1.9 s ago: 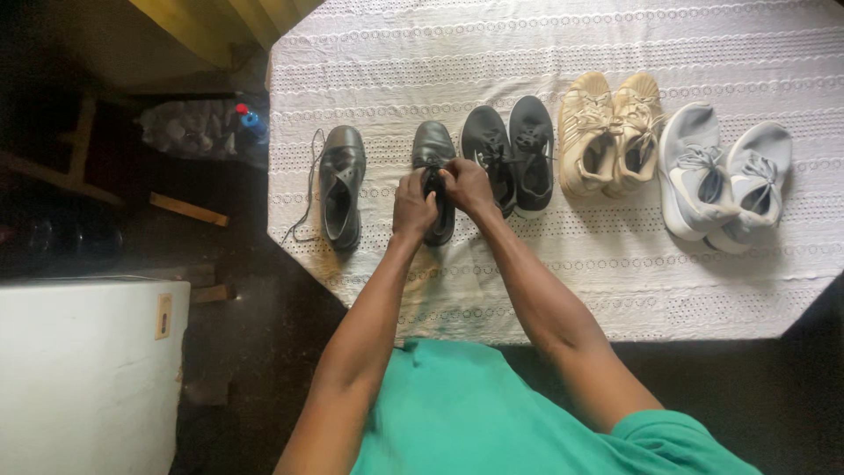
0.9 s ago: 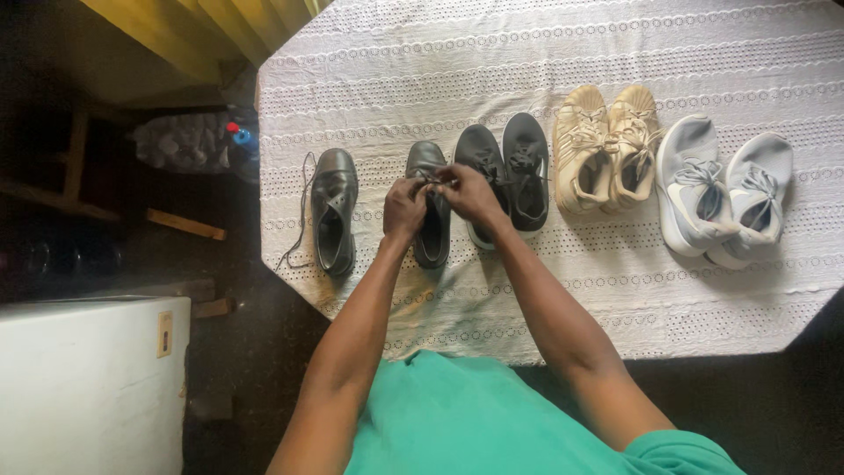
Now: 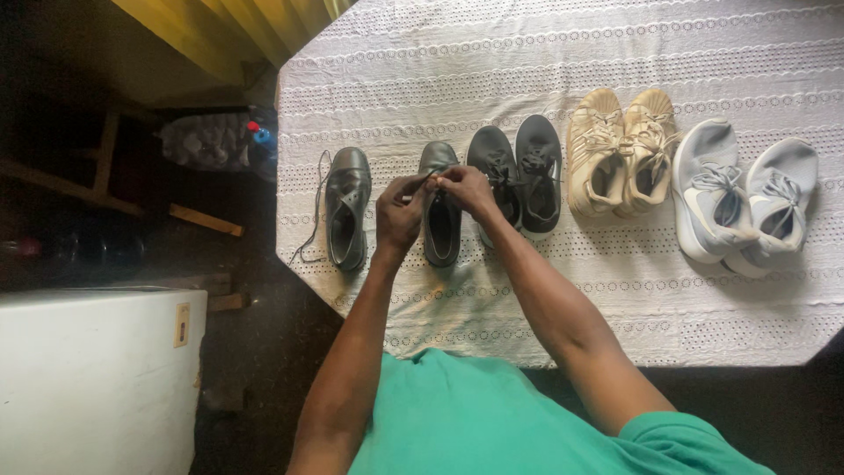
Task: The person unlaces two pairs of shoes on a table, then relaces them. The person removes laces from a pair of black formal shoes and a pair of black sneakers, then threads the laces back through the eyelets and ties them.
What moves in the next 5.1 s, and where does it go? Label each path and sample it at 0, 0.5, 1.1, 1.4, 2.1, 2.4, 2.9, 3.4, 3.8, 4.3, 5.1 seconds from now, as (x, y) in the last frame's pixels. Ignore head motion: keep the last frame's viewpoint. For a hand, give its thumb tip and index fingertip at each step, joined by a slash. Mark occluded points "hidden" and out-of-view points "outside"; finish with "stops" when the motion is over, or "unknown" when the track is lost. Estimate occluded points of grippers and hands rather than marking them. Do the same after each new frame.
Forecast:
thin black formal shoelace: (435, 178) (435, 197) (444, 169) (440, 181) (443, 167) (458, 153) (440, 162) (440, 179) (445, 179) (431, 179) (446, 192)
left hand: (432, 183)/(432, 175) (425, 220)/(426, 217) (427, 202)/(426, 199) (425, 174)/(430, 175) (437, 141)/(440, 136) (472, 106)/(475, 102) (416, 119)/(421, 118) (434, 180)/(427, 182) (445, 182)/(445, 181) (375, 156)/(376, 153) (440, 194)/(438, 192)
right hand: (438, 178)/(444, 178) (438, 177)/(448, 175) (451, 124)/(457, 130) (457, 136)/(463, 140) (453, 173)/(453, 176) (422, 202)/(426, 197) (484, 180)/(480, 175) (454, 188)/(457, 183) (452, 194)/(455, 193) (474, 169)/(474, 168) (453, 196)/(457, 192)

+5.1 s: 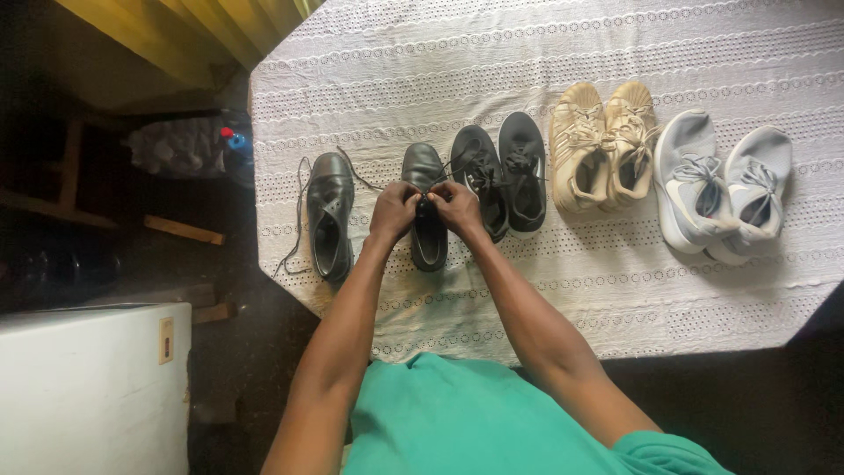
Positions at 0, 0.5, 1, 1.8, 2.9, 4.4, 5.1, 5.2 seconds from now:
thin black formal shoelace: (423, 193) (425, 192) (421, 191) (421, 174) (422, 198) (412, 192) (412, 187) (410, 183)
left hand: (418, 196)/(415, 194) (418, 196)/(414, 194) (418, 194)/(415, 194) (410, 177)/(406, 163) (423, 206)/(414, 187) (418, 200)/(406, 186) (404, 171)/(410, 172) (404, 177)/(414, 175)
right hand: (431, 197)/(435, 192) (432, 196)/(434, 195) (432, 196)/(437, 196) (435, 179)/(436, 171) (428, 212)/(439, 200) (424, 192)/(427, 186) (421, 189)/(423, 183) (413, 178)/(417, 174)

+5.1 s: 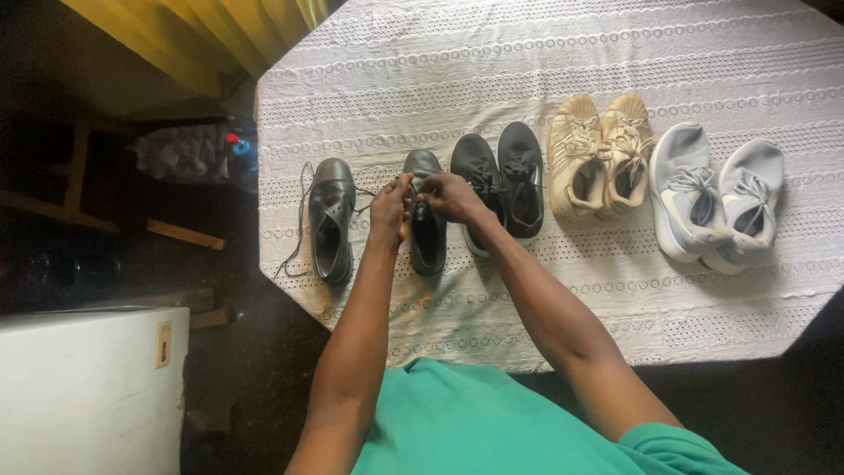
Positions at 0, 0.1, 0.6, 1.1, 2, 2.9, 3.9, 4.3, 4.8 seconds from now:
thin black formal shoelace: (411, 195) (409, 191) (404, 190) (395, 194) (419, 198) (421, 192) (428, 188) (437, 187) (424, 198)
left hand: (404, 179)/(410, 181) (403, 185)/(413, 183) (398, 180)/(399, 172) (385, 190)/(399, 180) (410, 205)/(407, 202) (422, 198)/(413, 192) (432, 176)/(435, 175) (434, 207)/(438, 204) (416, 207)/(417, 199)
right hand: (421, 197)/(423, 191) (412, 186)/(417, 182) (416, 199)/(412, 193) (407, 201)/(403, 198) (423, 209)/(424, 196) (426, 199)/(437, 189) (426, 208)/(422, 201) (453, 173)/(443, 175) (434, 210)/(427, 202)

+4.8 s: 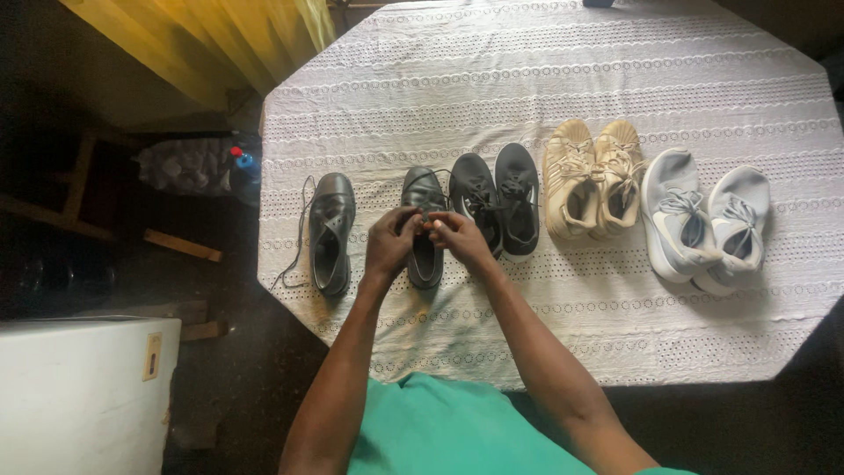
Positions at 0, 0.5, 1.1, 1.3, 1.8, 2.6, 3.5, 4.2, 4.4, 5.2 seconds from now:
thin black formal shoelace: (426, 211) (395, 211) (418, 189) (418, 194) (424, 205) (424, 200) (418, 204) (426, 197) (418, 203) (429, 191)
left hand: (418, 219)/(419, 211) (352, 230)/(331, 205) (432, 229)/(427, 207) (434, 224)/(430, 214) (426, 216)/(422, 212) (425, 209)/(420, 213) (402, 203)/(408, 202) (406, 206)/(410, 200) (408, 208)/(412, 201) (433, 215)/(430, 202)
right hand: (435, 223)/(428, 215) (426, 235)/(437, 208) (435, 229)/(440, 223) (438, 229)/(441, 222) (432, 218)/(433, 214) (427, 207)/(429, 200) (426, 217)/(424, 213) (451, 202)/(451, 196) (419, 224)/(419, 213) (425, 194)/(426, 188)

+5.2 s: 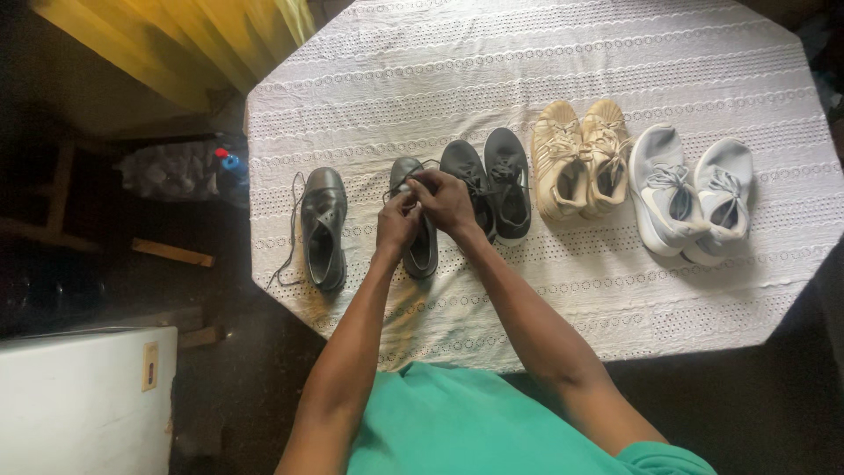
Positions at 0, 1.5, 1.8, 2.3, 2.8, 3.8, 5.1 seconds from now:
thin black formal shoelace: (414, 178) (408, 192) (403, 195) (386, 207) (366, 278) (386, 285) (280, 394)
left hand: (420, 203)/(416, 189) (395, 224)/(393, 202) (389, 208)/(388, 201) (371, 219)/(373, 211) (332, 289)/(337, 276) (380, 252)/(372, 240) (296, 344)/(305, 318)
right hand: (411, 181)/(412, 175) (399, 210)/(395, 207) (382, 216)/(381, 208) (377, 245)/(372, 234) (354, 327)/(344, 322) (402, 285)/(404, 273) (302, 368)/(291, 354)

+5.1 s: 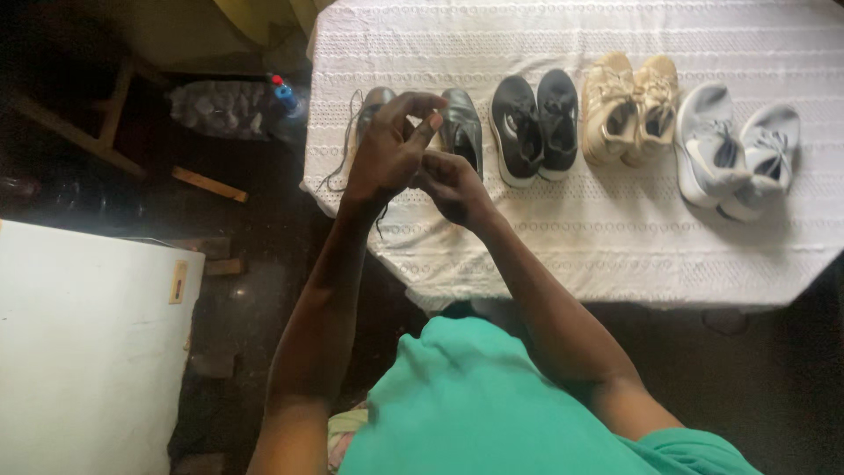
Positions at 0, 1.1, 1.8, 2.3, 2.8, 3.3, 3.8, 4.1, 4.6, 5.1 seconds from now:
black leather formal shoe: (460, 139) (460, 139) (460, 139) (495, 142) (492, 138) (471, 137) stops
thin black formal shoelace: (402, 178) (452, 119) (443, 123) (448, 134) (463, 109) stops
black sneaker shoelace: (521, 115) (521, 115) (521, 115) (521, 115) (521, 115) (521, 115) (560, 108) (563, 110) (576, 99) (578, 91)
left hand: (438, 119)/(443, 109) (427, 46)/(448, 70) (453, 58)/(451, 57) (468, 85)/(462, 79) (505, 122)/(497, 102) (573, 123)/(558, 118) (573, 127)/(561, 117) (582, 112)/(568, 109) (611, 58)/(604, 63) (587, 79)/(580, 80)
right hand: (415, 173)/(404, 166) (461, 140)/(440, 156) (436, 156)/(432, 166) (489, 155)/(506, 147) (482, 160)/(485, 155) (595, 109)/(599, 94) (584, 111)/(582, 114) (587, 105)/(582, 112) (582, 114)/(583, 118) (611, 61)/(598, 75)

